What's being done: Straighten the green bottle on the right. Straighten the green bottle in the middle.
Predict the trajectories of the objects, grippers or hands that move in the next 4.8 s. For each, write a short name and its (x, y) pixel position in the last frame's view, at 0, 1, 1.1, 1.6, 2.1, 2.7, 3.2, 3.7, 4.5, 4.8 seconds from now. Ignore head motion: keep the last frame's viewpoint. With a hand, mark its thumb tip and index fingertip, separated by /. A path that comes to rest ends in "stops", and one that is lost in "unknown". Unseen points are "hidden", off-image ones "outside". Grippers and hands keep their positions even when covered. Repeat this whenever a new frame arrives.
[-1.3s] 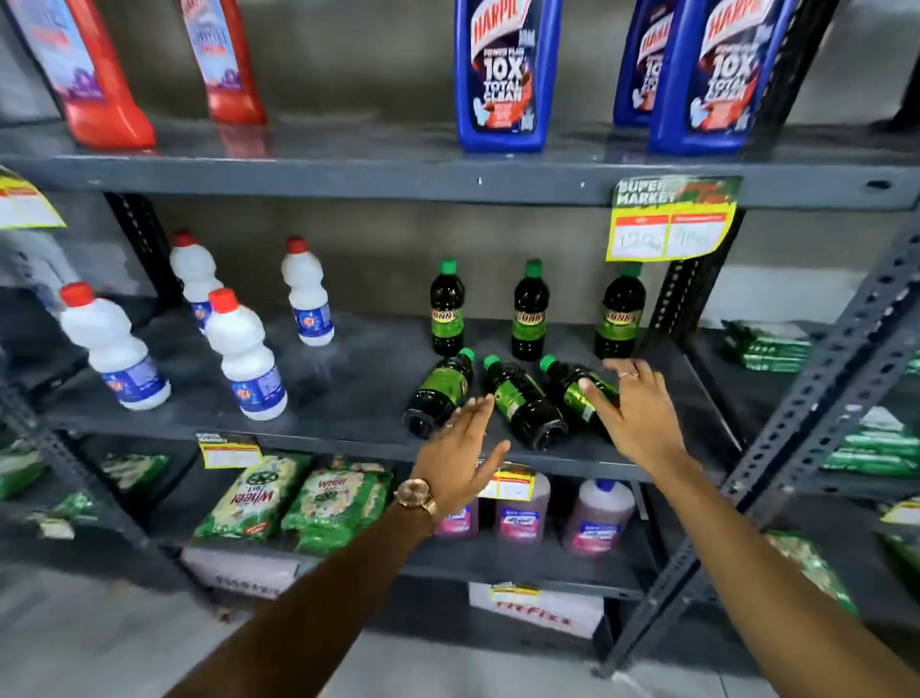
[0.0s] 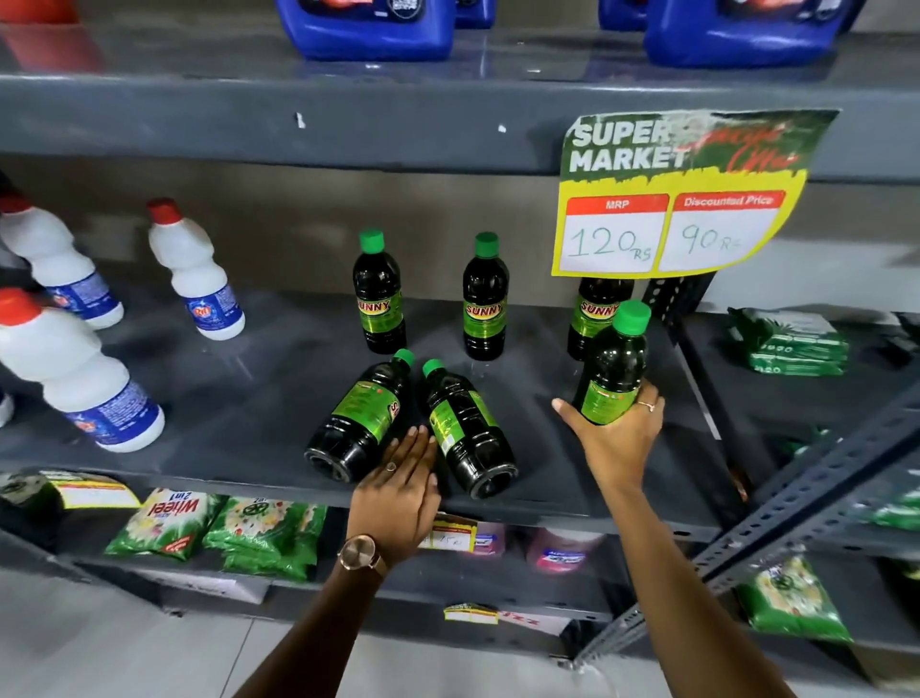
dark bottle with green cap and label: (614, 368) (629, 400) (640, 430) (645, 446) stops
dark bottle with green cap and label: (467, 429) (467, 429) (467, 429) (467, 429) (467, 429) (462, 425) (504, 367) (499, 368) (487, 360) (479, 421)
left hand: (430, 480)/(429, 450) (429, 478)/(429, 448) (429, 477)/(429, 447) (429, 477)/(430, 446) (424, 497)/(427, 448) (309, 407)/(311, 379) stops
right hand: (562, 409)/(618, 381) (581, 446)/(642, 423) (584, 471)/(646, 448) (584, 490)/(648, 464) (598, 518)/(674, 508) (429, 437)/(479, 440) (453, 400)/(519, 374) (453, 416)/(506, 383) (449, 404)/(496, 392) (439, 461)/(485, 445)

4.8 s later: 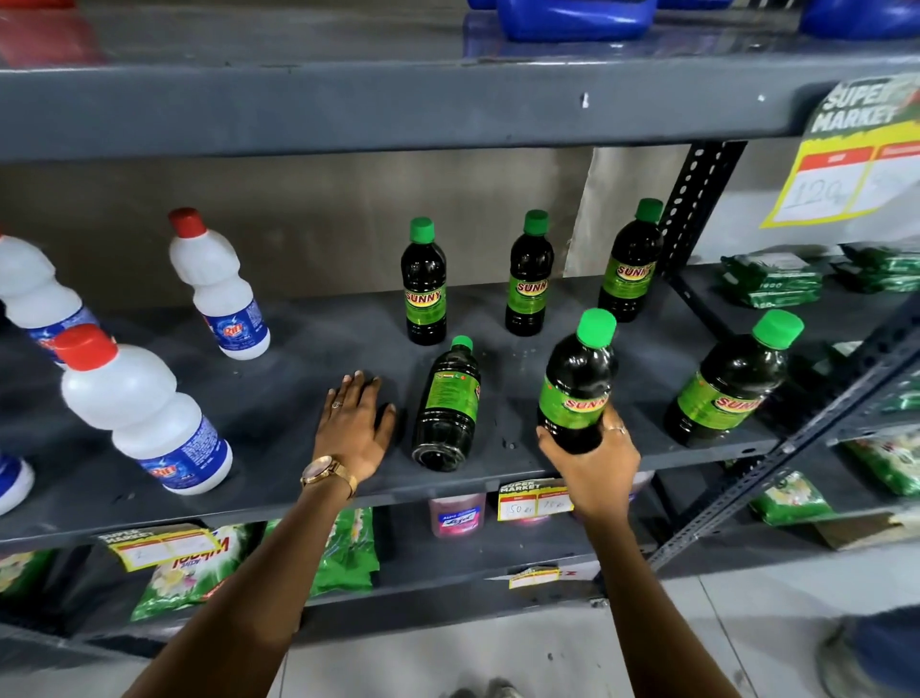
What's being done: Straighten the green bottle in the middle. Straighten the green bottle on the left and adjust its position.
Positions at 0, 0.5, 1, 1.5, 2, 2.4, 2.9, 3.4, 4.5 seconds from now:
dark bottle with green cap and label: (448, 403) (448, 403) (448, 403) (452, 374) (449, 340) (449, 344) (444, 348) (455, 401) (444, 408)
left hand: (386, 405)/(375, 377) (386, 405)/(375, 377) (383, 416)/(368, 377) (383, 413)/(365, 373) (384, 412)/(363, 373) (383, 412)/(363, 373) (384, 413)/(364, 374) (384, 413)/(364, 376) (485, 467)/(439, 437)
right hand: (542, 431)/(575, 408) (550, 445)/(592, 413) (457, 457)/(485, 460) (430, 361)/(450, 379) (419, 389)/(472, 338) (415, 397)/(464, 357) (421, 412)/(455, 367) (443, 484)/(463, 416) (568, 469)/(588, 413)

